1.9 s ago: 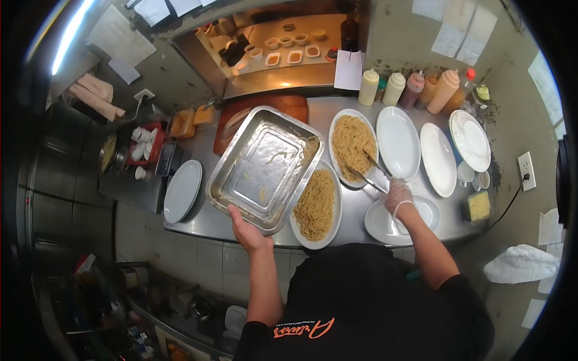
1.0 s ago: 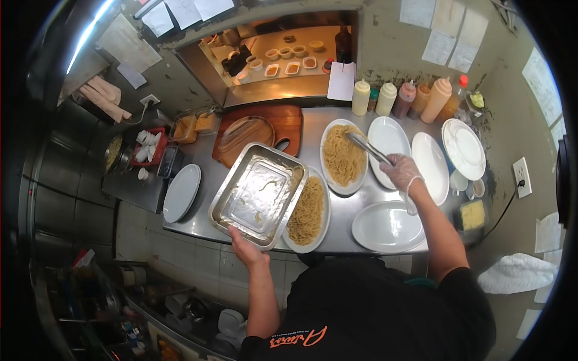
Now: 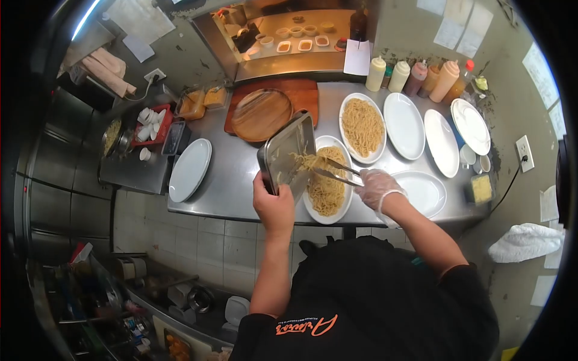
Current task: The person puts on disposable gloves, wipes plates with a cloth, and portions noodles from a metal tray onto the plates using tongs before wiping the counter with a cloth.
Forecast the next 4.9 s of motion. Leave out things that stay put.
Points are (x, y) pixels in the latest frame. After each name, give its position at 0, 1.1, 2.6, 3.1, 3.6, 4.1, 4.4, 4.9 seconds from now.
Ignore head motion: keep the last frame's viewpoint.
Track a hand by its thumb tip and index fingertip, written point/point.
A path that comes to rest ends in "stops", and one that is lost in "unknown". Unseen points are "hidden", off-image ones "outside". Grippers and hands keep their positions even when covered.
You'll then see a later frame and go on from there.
rectangular metal tray: (289, 155) (336, 137) (275, 135) (251, 163) (230, 213) (226, 220) (229, 220) (234, 219)
metal tongs: (339, 171) hidden (361, 178) (344, 167) (360, 153) (388, 128) (389, 136) (379, 124)
left hand: (279, 184)/(266, 171) (317, 157)/(310, 135) (266, 165)/(255, 153) (239, 207)/(232, 191) (225, 256)/(220, 240) (227, 262)/(222, 248) (234, 263)/(227, 250) (241, 264)/(230, 248)
right hand: (359, 186)/(366, 181) (365, 150)/(364, 149) (384, 185)/(391, 183) (365, 176)/(371, 172) (375, 168)/(382, 161) (393, 146)/(399, 148) (394, 154)/(400, 157) (391, 142)/(394, 139)

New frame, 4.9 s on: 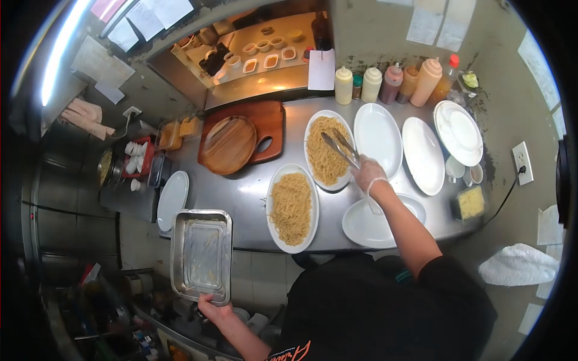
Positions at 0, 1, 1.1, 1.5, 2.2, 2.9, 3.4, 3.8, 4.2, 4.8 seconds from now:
rectangular metal tray: (201, 255) (175, 293) (165, 295) (140, 292) (80, 212) (103, 129) hidden hidden hidden hidden
metal tongs: (341, 149) (186, 209) (163, 249) (141, 283) (99, 186) (110, 208) (134, 294) (148, 289) (163, 288) (231, 331)
left hand: (208, 295)/(201, 280) (194, 311)/(192, 307) (180, 311)/(179, 307) (151, 306)/(150, 304) (82, 222)/(84, 219) (101, 129)/(104, 133) (99, 116)/(100, 117) (110, 197)/(112, 194) (125, 204)/(125, 200) (223, 197)/(227, 199)
right hand: (354, 169)/(360, 163) (205, 232)/(203, 210) (182, 260)/(169, 243) (150, 283)/(140, 272) (99, 204)/(105, 193) (111, 211)/(117, 212) (136, 289)/(139, 290) (143, 284)/(147, 285) (154, 287)/(159, 287) (213, 321)/(218, 326)

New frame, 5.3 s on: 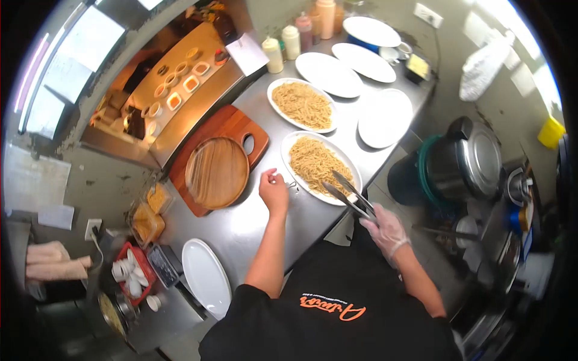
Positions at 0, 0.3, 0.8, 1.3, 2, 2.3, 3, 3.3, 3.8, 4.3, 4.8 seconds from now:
metal tongs: (350, 196) (340, 159) (345, 146) (329, 242) (334, 303) (297, 300) (376, 144) (413, 168) (388, 140) (341, 182) (335, 189)
beige wiping cloth: (393, 358) (393, 358) (393, 358) (393, 358) outside outside (256, 231) (265, 191) (326, 237) (412, 315) (394, 317)
left hand: (277, 173)/(275, 170) (296, 191)/(291, 183) (304, 202)/(300, 200) (404, 305)/(400, 306) (385, 359)/(386, 360) outside (264, 227)/(252, 217) (272, 187)/(272, 171) (332, 231)/(333, 218) (400, 314)/(400, 316) (398, 327)/(396, 320)
right hand: (366, 223)/(372, 208) (363, 169)/(365, 158) (372, 149)/(366, 152) (356, 231)/(345, 228) (357, 288)/(343, 286) (324, 287)/(308, 282) (395, 173)/(390, 164) (424, 198)/(421, 192) (411, 162)/(403, 152) (363, 184)/(359, 180) (354, 190)/(357, 186)

